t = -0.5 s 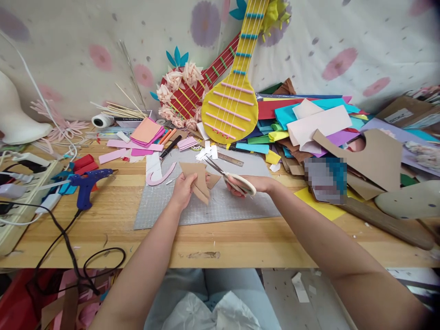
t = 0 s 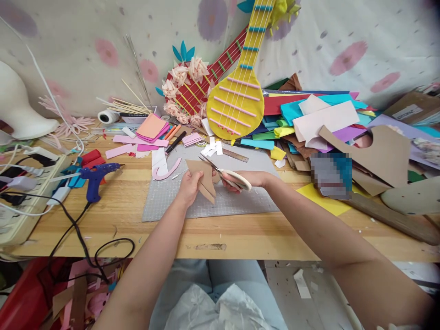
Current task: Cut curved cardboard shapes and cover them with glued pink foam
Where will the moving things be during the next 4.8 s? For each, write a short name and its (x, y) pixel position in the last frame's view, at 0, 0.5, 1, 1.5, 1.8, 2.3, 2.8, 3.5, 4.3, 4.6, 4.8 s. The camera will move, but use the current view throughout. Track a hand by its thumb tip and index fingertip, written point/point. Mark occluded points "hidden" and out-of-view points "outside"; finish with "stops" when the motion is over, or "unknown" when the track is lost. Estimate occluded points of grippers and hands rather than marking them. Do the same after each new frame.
white-handled scissors: (226, 174) (229, 175) (231, 176) (232, 177) (231, 176) (242, 178) (240, 179) (238, 180) (239, 182) (241, 176) (236, 169)
brown cardboard piece: (203, 178) (206, 179) (206, 180) (207, 180) (207, 181) (211, 182) (210, 184) (209, 185) (207, 188) (209, 175) (209, 158)
left hand: (204, 171)/(207, 167) (208, 173)/(210, 167) (209, 173)/(212, 169) (210, 175)/(214, 170) (211, 175)/(214, 170) (220, 176)/(218, 173) (220, 176)/(221, 174) (218, 177)/(220, 176) (219, 181)/(220, 180) (205, 166)/(214, 172) (194, 157)/(209, 162)
right hand: (220, 177)/(228, 186) (224, 179)/(234, 189) (225, 183)/(234, 188) (228, 181)/(236, 188) (228, 184)/(238, 186) (239, 187)/(247, 189) (235, 187)/(244, 191) (233, 187)/(237, 190) (236, 191)/(245, 191) (237, 184)/(244, 185) (231, 174)/(237, 178)

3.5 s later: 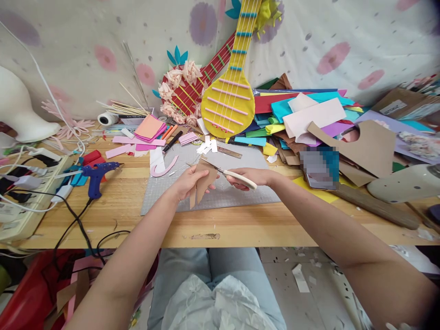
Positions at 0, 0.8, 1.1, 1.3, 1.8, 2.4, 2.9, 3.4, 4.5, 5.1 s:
white-handled scissors: (229, 174) (231, 176) (232, 170) (228, 164) (223, 170) (224, 173) (227, 175) (229, 174) (227, 175) (231, 176)
brown cardboard piece: (203, 180) (201, 182) (203, 171) (203, 155) (196, 166) (196, 169) (197, 170) (197, 169) (198, 171) (200, 174)
left hand: (211, 171)/(213, 171) (212, 175)/(213, 175) (199, 161)/(208, 168) (188, 154)/(203, 159) (208, 163)/(207, 163) (207, 167)/(208, 166) (209, 169)/(209, 168) (208, 170)/(209, 168) (209, 173)/(210, 171) (210, 176)/(211, 173)
right hand: (224, 180)/(230, 184) (227, 183)/(236, 185) (228, 177)/(236, 179) (223, 168)/(229, 173) (216, 172)/(220, 180) (219, 176)/(226, 182) (223, 180)/(229, 185) (225, 181)/(234, 185) (223, 180)/(231, 183) (228, 184)/(237, 184)

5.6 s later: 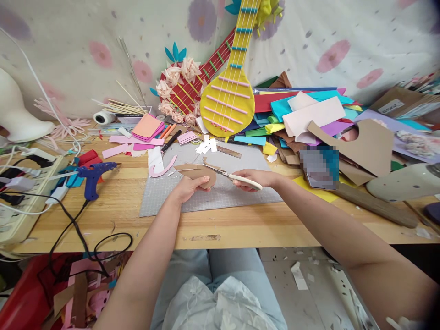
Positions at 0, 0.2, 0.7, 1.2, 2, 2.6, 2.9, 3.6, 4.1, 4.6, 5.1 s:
white-handled scissors: (232, 177) (233, 177) (234, 176) (229, 176) (212, 155) (219, 153) (219, 155) (232, 155) (233, 168) (231, 175) (226, 175)
brown cardboard piece: (201, 175) (202, 175) (201, 175) (202, 176) (202, 178) (201, 166) (204, 164) (201, 161) (211, 178) (208, 175) (209, 180)
left hand: (210, 178)/(211, 175) (210, 178)/(211, 175) (211, 179)/(212, 175) (211, 181)/(212, 176) (213, 186)/(211, 162) (203, 170)/(198, 166) (205, 169)/(202, 165) (196, 166)/(193, 171) (200, 169)/(196, 173) (198, 166)/(194, 168) (201, 169)/(195, 173)
right hand: (231, 184)/(240, 185) (231, 184)/(242, 185) (233, 184)/(243, 184) (228, 185)/(238, 184) (202, 173)/(212, 166) (211, 167)/(217, 159) (206, 163)/(215, 160) (216, 162)/(226, 160) (228, 173)/(231, 173) (229, 183)/(239, 184) (224, 182)/(234, 184)

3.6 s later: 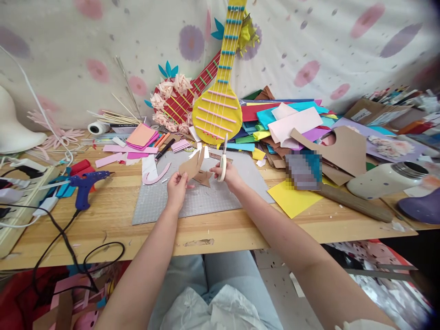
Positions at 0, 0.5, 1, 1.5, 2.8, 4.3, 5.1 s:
white-handled scissors: (223, 161) (224, 173) (223, 180) (218, 180) (227, 181) (215, 180) (214, 176)
brown cardboard piece: (195, 168) (204, 183) (201, 181) (202, 185) (200, 186) (194, 182) (196, 179)
left hand: (189, 173)/(186, 177) (193, 175)/(190, 179) (191, 172)/(187, 174) (194, 175)/(189, 179) (194, 172)/(191, 173) (199, 174)/(197, 174) (198, 173)/(198, 170)
right hand: (208, 168)/(218, 166) (219, 178)/(223, 178) (221, 187)/(231, 188) (216, 187)/(226, 188) (227, 187)/(236, 189) (211, 182)/(219, 191) (208, 180)/(220, 190)

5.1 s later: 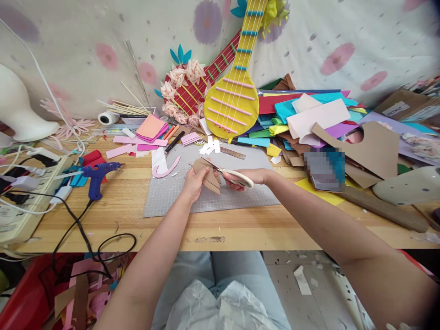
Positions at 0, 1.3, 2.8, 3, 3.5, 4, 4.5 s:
white-handled scissors: (227, 172) (231, 171) (234, 171) stops
brown cardboard piece: (207, 174) (209, 172) (212, 178) (211, 178) stops
left hand: (210, 168)/(209, 165) (213, 165)/(214, 163) (218, 170)/(219, 170) (218, 171)/(219, 170) (219, 171)/(219, 172) (222, 173)/(221, 173) (222, 174)/(221, 176)
right hand: (221, 176)/(232, 187) (226, 176)/(234, 182) (229, 177)/(237, 183) (230, 178)/(239, 183) (232, 176)/(242, 183) (230, 174)/(238, 183) (232, 175)/(242, 184)

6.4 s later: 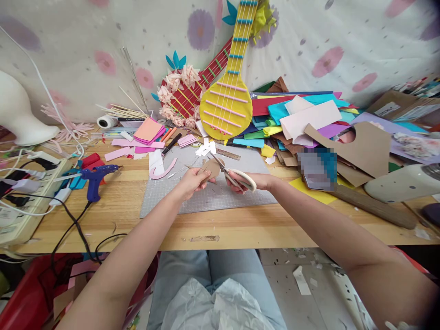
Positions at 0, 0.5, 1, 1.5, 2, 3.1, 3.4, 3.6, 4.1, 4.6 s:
left hand: (213, 171)/(211, 175) (212, 172)/(210, 175) (211, 173)/(209, 177) (211, 174)/(208, 178) (210, 174)/(207, 179) (213, 177)/(210, 180) (212, 177)/(208, 180) (212, 177)/(208, 182) (209, 171)/(208, 174) (205, 161)/(199, 166)

